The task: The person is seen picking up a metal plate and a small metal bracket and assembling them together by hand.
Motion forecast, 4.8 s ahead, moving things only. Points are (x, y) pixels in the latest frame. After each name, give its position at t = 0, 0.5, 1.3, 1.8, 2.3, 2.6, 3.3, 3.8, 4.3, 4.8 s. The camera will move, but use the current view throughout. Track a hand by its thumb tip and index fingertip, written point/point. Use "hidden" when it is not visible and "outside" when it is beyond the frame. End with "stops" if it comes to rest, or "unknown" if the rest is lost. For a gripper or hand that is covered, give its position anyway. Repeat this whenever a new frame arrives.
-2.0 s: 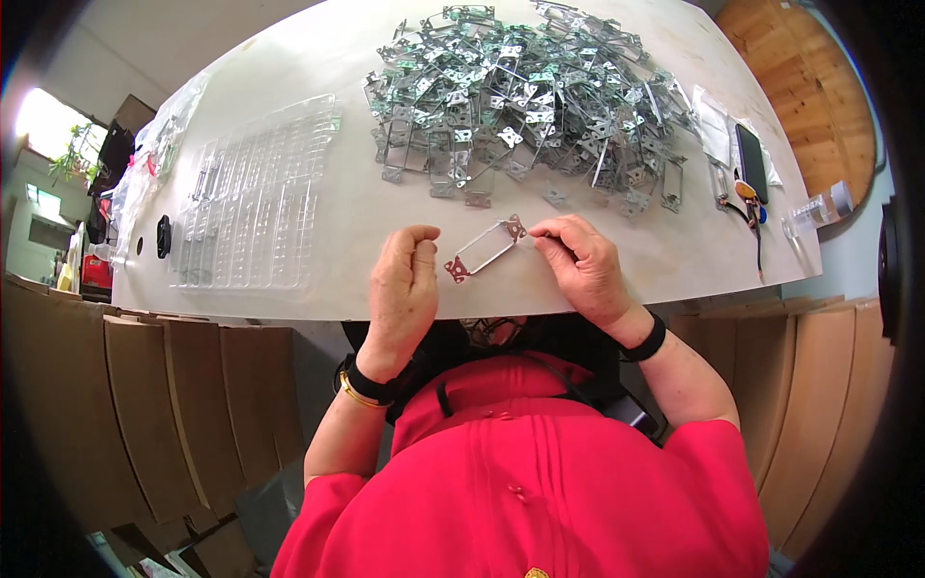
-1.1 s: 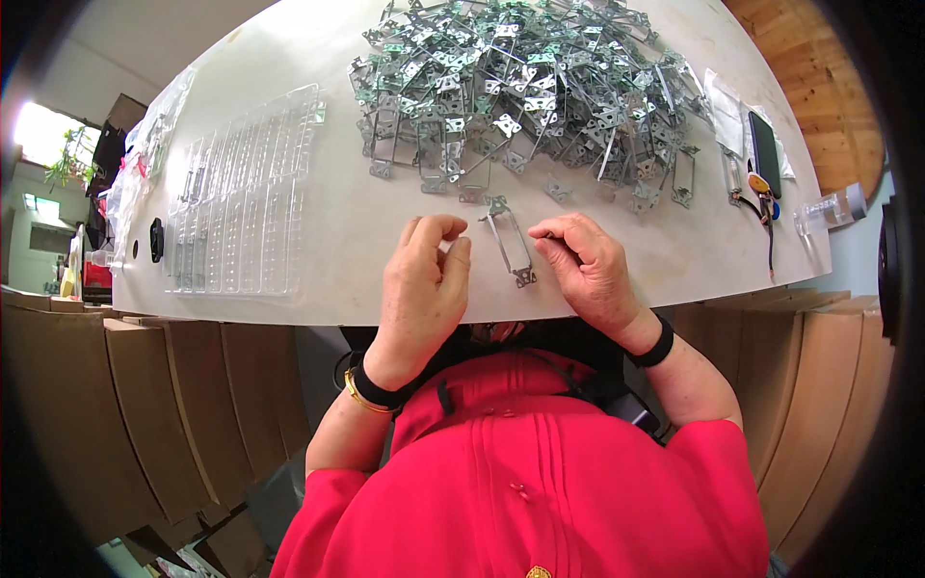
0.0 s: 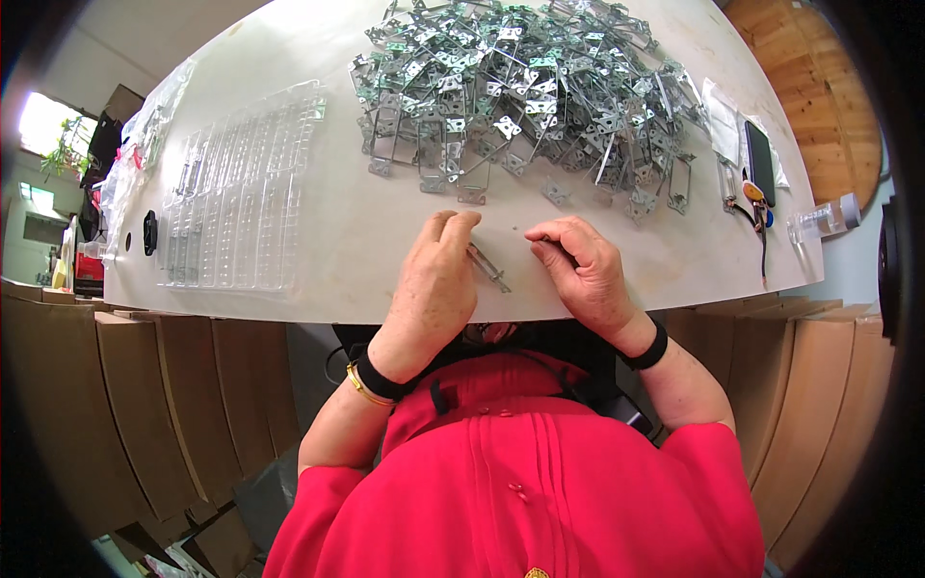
rectangular metal frame bracket: (481, 262) (457, 264) (490, 262) stops
thin dark metal pin tool: (556, 249) (555, 247) (560, 228) (563, 245) stops
left hand: (456, 256)/(474, 219) (421, 247)/(435, 208) (455, 255)/(451, 242) (464, 262)/(457, 249) stops
right hand: (541, 245)/(534, 233) (539, 246)/(537, 236) (549, 235)/(551, 223) (560, 248)/(559, 238) (552, 246)/(555, 237) stops

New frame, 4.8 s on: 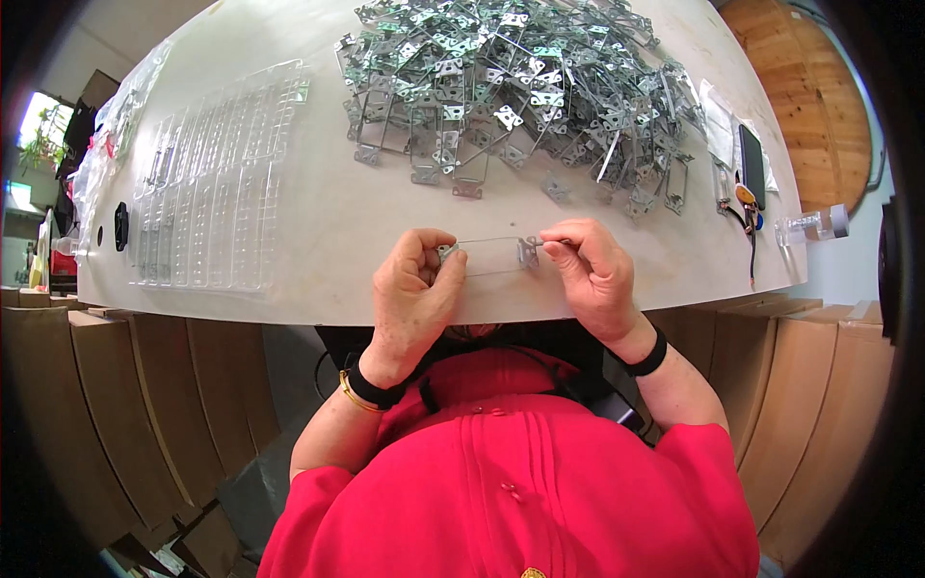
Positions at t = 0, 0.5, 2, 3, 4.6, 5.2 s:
rectangular metal frame bracket: (488, 256) (484, 249) (486, 249) (486, 251) (485, 251) (493, 237)
thin dark metal pin tool: (556, 243) (555, 247) (549, 251) (557, 256) hidden (541, 274)
left hand: (457, 255)/(449, 243) (456, 248)/(448, 236) (457, 250)/(448, 239) (456, 250)/(448, 238) (452, 250)/(437, 220) (484, 246)/(466, 249)
right hand: (546, 245)/(549, 238) (553, 245)/(550, 237) (541, 252)/(541, 242) (537, 259)/(546, 247) (536, 259)/(551, 256) (521, 283)/(534, 271)

